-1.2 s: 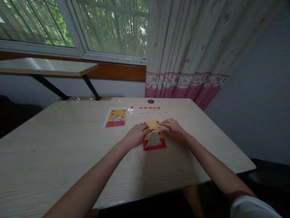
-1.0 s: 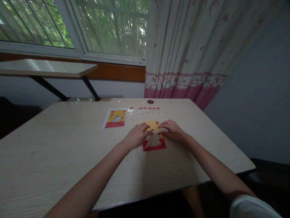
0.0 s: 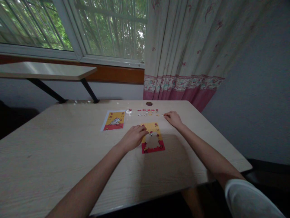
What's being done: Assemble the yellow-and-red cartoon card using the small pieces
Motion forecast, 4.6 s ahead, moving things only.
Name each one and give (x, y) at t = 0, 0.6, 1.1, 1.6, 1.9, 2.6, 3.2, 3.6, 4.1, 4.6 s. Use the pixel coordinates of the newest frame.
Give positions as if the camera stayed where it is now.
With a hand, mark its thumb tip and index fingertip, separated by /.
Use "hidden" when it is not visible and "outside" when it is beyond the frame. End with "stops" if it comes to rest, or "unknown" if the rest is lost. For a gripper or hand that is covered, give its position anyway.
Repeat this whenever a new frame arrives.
white and yellow jigsaw piece: (164, 115) (156, 130) (155, 133) stops
left hand: (143, 136)/(149, 134) (144, 137)/(150, 136) (145, 137)/(151, 136) (147, 137)/(153, 134) (147, 137)/(153, 135) (140, 132)/(142, 126) stops
right hand: (165, 116)/(164, 115) (158, 129)/(158, 129) (157, 132)/(156, 132) (158, 130)/(158, 128) (157, 132)/(157, 129) (157, 133)/(157, 129) (157, 133)/(157, 129) (153, 133)/(157, 130) (154, 128)/(155, 126) (149, 111)/(150, 112)

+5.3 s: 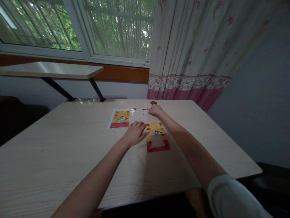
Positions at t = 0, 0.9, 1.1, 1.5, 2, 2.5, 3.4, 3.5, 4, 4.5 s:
white patterned jigsaw piece: (150, 114) (159, 128) (157, 129) (156, 130) (160, 133) stops
left hand: (148, 132)/(148, 125) (154, 130)/(154, 129) (157, 132)/(157, 133) (156, 130)/(155, 131) (149, 131)/(150, 131) (155, 141)/(160, 136) (155, 140)/(160, 134) (152, 136)/(156, 131) (145, 131)/(147, 127) (146, 131)/(147, 127)
right hand: (150, 113)/(151, 110) (160, 129)/(158, 126) (158, 130)/(158, 127) (158, 134)/(157, 128) (162, 135)/(162, 131) (162, 133)/(162, 131) (164, 130)/(162, 129) (166, 129)/(164, 128) (164, 127)/(161, 123) (163, 127)/(161, 123)

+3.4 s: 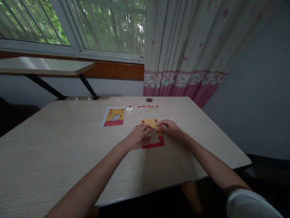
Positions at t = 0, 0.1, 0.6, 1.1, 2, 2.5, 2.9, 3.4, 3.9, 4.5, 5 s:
left hand: (150, 137)/(156, 131) (147, 133)/(151, 128) (140, 128)/(143, 125) (141, 128)/(143, 125) (155, 131)/(158, 126) stops
right hand: (159, 127)/(157, 126) (161, 126)/(159, 125) (160, 124)/(157, 120) (159, 124)/(156, 120) (157, 121)/(156, 119) (157, 119)/(156, 119) (158, 117)/(158, 116) (158, 118)/(158, 117) (157, 119)/(155, 119) stops

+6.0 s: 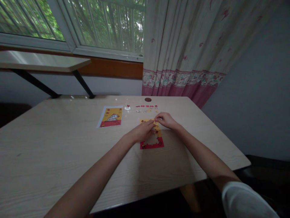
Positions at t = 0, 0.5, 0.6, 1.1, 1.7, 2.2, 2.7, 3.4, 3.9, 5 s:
yellow jigsaw piece: (150, 111) (150, 111) (150, 111) (150, 111) (150, 111) (150, 111) (150, 111) (150, 111) (150, 111) (154, 118)
left hand: (153, 130)/(157, 127) (147, 122)/(151, 121) (148, 122)/(151, 121) (150, 124)/(152, 121) (149, 123)/(152, 121) (139, 125)/(142, 121) (140, 135)/(143, 126) (141, 139)/(142, 127) (141, 138)/(142, 127) (140, 129)/(143, 127)
right hand: (157, 119)/(155, 120) (157, 119)/(156, 119) (157, 119)/(156, 119) (156, 120)/(156, 120) (156, 118)/(156, 119) (159, 123)/(156, 120) (158, 131)/(154, 122) (159, 133)/(155, 123) (157, 120)/(154, 117) (153, 119)/(154, 118)

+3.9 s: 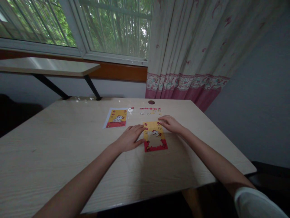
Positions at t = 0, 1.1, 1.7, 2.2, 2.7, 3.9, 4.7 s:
yellow jigsaw piece: (154, 113) (158, 121) (150, 128) (152, 131) (150, 134) stops
left hand: (144, 140)/(146, 129) (144, 131)/(147, 129) (147, 129)/(147, 131) (140, 131)/(143, 131) (141, 136)/(148, 134) stops
right hand: (160, 122)/(157, 120) (157, 121)/(157, 121) (154, 129)/(154, 128) (154, 131)/(154, 130) (153, 133)/(154, 131) (161, 133)/(159, 126) (158, 128)/(157, 122)

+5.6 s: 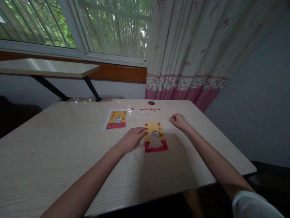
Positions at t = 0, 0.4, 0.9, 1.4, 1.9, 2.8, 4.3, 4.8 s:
white black-marked jigsaw piece: (142, 114) (142, 114) (142, 114) (142, 115) (145, 117) (154, 130) (154, 135) (154, 135)
left hand: (139, 137)/(148, 134) (139, 137)/(148, 134) (139, 137)/(148, 134) (140, 137)/(148, 134) (139, 137)/(148, 134) (149, 132)/(150, 133) (146, 138)/(152, 137) (145, 139)/(153, 137)
right hand: (170, 120)/(171, 120) (169, 123)/(169, 123) (158, 119)/(157, 119) (141, 115)/(142, 114) (146, 118)/(143, 117) (157, 131)/(157, 129) (156, 134)/(158, 133) (156, 134)/(157, 133)

